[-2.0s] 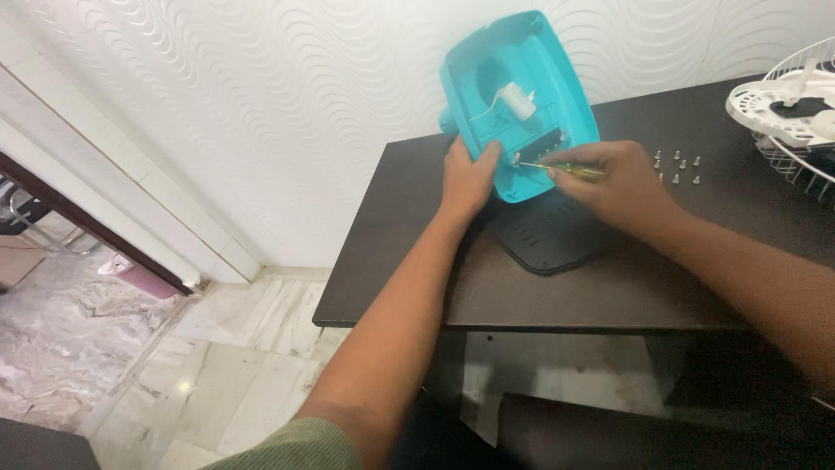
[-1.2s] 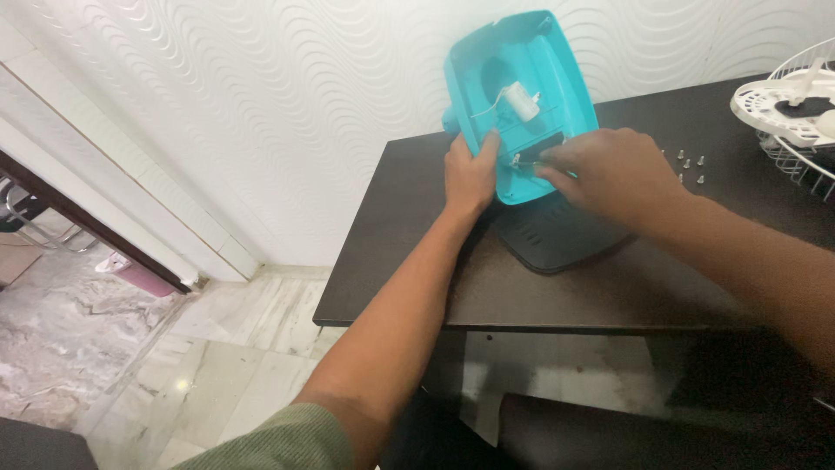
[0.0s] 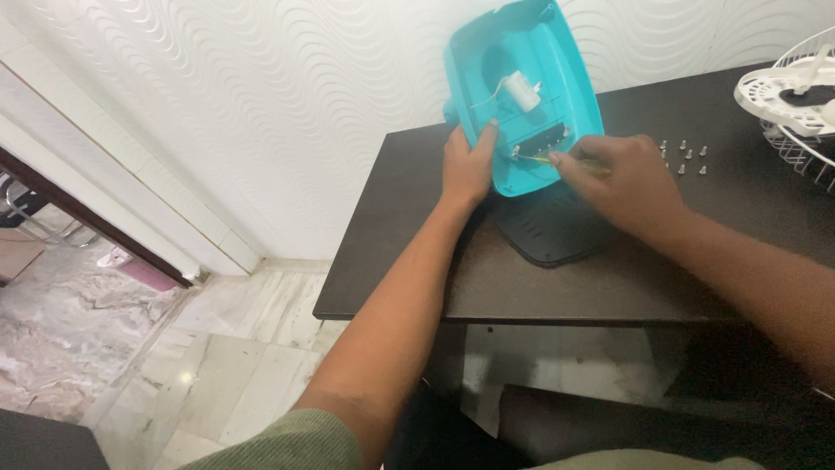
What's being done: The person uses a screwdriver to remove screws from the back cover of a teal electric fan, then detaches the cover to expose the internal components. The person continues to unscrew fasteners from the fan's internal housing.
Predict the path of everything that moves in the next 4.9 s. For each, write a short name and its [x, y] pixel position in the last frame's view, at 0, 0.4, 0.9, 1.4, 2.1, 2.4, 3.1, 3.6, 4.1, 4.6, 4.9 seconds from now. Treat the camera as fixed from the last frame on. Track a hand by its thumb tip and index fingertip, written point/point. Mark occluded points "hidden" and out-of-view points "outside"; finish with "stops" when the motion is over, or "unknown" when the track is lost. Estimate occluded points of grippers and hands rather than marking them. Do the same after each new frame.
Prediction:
right hand: [554, 163]/[567, 165] [552, 169]/[565, 157] [553, 168]/[560, 157] [552, 170]/[562, 158] [555, 170]/[557, 161] [551, 172]/[558, 158] [556, 166]/[560, 158] [555, 178]/[545, 161] stops

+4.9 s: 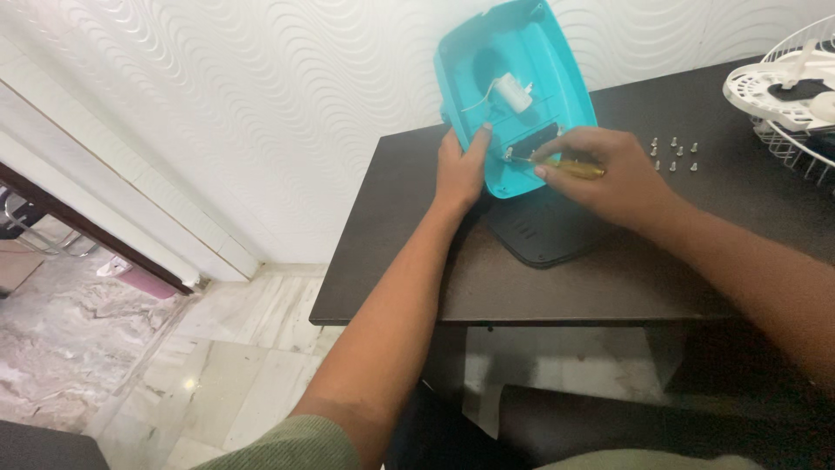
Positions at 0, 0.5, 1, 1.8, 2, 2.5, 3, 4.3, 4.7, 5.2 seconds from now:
teal fan base housing: [515, 98] [512, 97] [514, 97] [515, 95] [514, 97] [514, 97] [515, 95] [533, 97] [541, 100] [543, 100]
yellow-handled screwdriver: [560, 164] [560, 158] [561, 157] [559, 159] [558, 159] [560, 161] [562, 160] [619, 101] [565, 150] [562, 158]
left hand: [485, 124]/[487, 128] [483, 124]/[486, 126] [484, 125]/[488, 128] [484, 124]/[488, 128] [484, 126]/[487, 127] [485, 126]/[487, 129] [486, 125]/[489, 129] [495, 120]/[509, 122] [503, 125]/[519, 129] [505, 125]/[521, 130]
right hand: [543, 173]/[540, 159] [548, 171]/[540, 157] [553, 163]/[554, 157] [546, 168]/[544, 157] [548, 171]/[543, 156] [547, 170]/[541, 158] [548, 170]/[544, 159] [589, 105]/[585, 125] [543, 172]/[553, 155] [546, 171]/[554, 159]

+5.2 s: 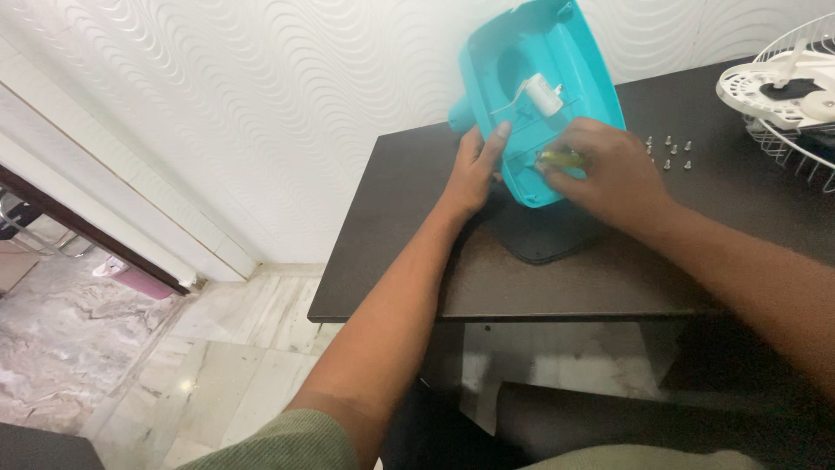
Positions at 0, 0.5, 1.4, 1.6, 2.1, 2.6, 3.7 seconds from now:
teal fan base housing: [540, 101] [543, 102] [543, 101] [536, 105] [558, 129] [619, 129] [531, 106]
left hand: [502, 125]/[518, 130] [506, 126]/[521, 131] [510, 123]/[520, 137] [510, 102]/[474, 145] unknown

